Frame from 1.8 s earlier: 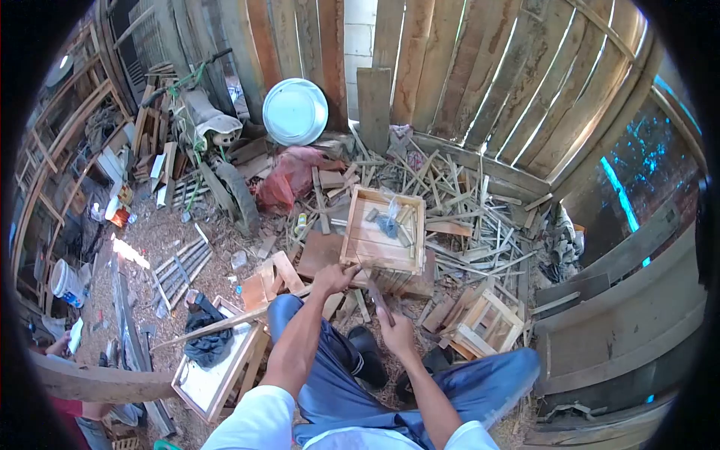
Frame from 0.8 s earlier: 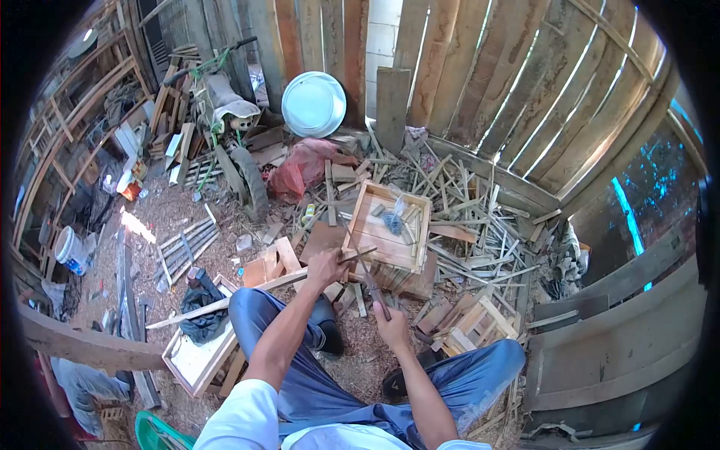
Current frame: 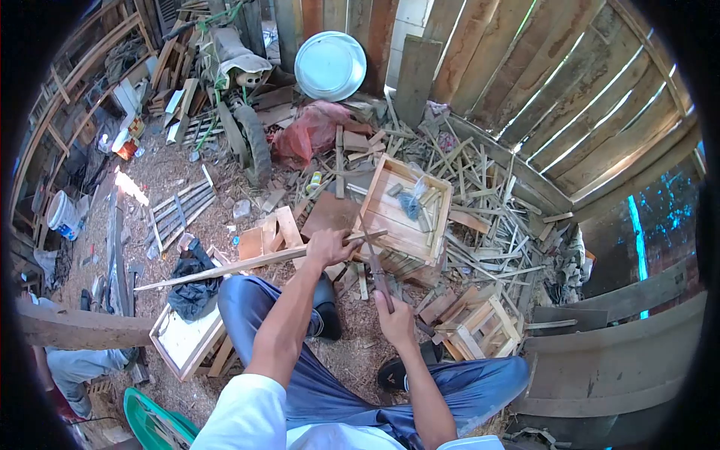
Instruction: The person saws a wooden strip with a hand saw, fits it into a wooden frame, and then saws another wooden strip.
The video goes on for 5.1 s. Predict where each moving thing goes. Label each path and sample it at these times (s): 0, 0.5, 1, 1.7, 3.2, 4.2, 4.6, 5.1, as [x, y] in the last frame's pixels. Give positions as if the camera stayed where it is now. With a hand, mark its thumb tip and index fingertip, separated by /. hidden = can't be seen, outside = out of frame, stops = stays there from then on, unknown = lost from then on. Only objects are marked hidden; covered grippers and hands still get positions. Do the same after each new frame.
long thin wooden strip: [261, 260] [263, 267] [293, 249] [330, 213] [321, 240] stops
hand saw: [375, 262] [392, 282] [447, 260] [447, 258] [450, 257] [452, 287] [447, 262] [452, 280]
left hand: [362, 240]/[347, 232] [368, 245]/[351, 240] [434, 245]/[414, 236] [434, 240]/[421, 233] [435, 237]/[418, 237] stops
right hand: [380, 290]/[384, 306] [396, 290]/[395, 304] [453, 298]/[442, 316] [447, 288]/[437, 307] [454, 284]/[445, 301] [456, 317]/[450, 337] [449, 289]/[444, 308] [458, 318]/[449, 334]

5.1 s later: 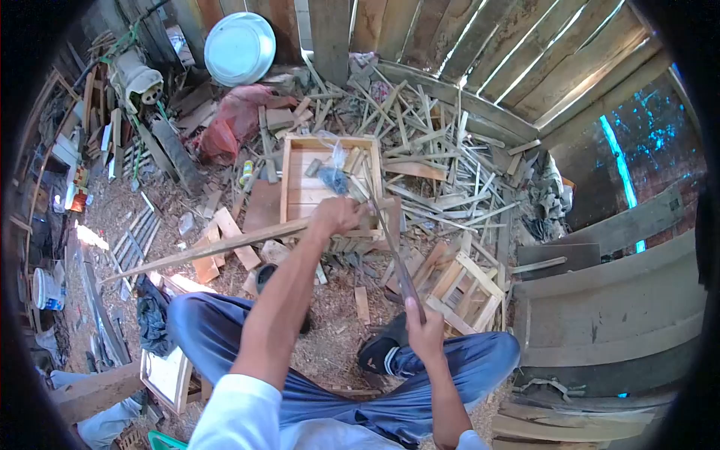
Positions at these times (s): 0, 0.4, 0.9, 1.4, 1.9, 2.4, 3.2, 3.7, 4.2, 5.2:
hand saw: [396, 254] [382, 223] [388, 246] [386, 231] [379, 208] [394, 243] [398, 253] [386, 228] [382, 207] [383, 215]
left hand: [369, 204]/[350, 211] [366, 207]/[354, 216] [364, 196]/[350, 211] [360, 193]/[348, 210] [359, 190]/[347, 209] [361, 192]/[349, 203] [356, 189]/[344, 204] [361, 198]/[348, 208] [359, 190]/[347, 208] [357, 194]/[348, 196]
right hand: [411, 300]/[407, 316] [388, 250]/[390, 268] [399, 286]/[398, 306] [399, 267]/[399, 291] [394, 241]/[395, 266] [412, 289]/[409, 306] [414, 292]/[407, 310] [399, 259]/[401, 281] [395, 246]/[397, 269] [394, 254]/[392, 273]

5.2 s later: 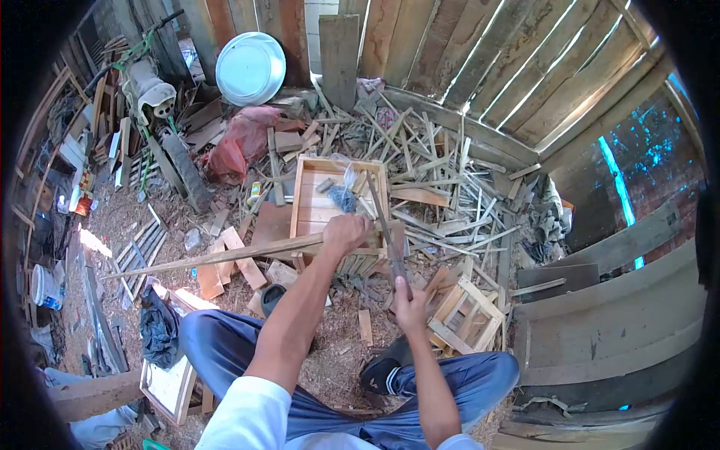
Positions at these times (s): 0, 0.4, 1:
hand saw: [389, 241] [383, 227] [393, 257]
right hand: [399, 278]/[397, 297] [391, 252]/[392, 273] [407, 294]/[405, 312]

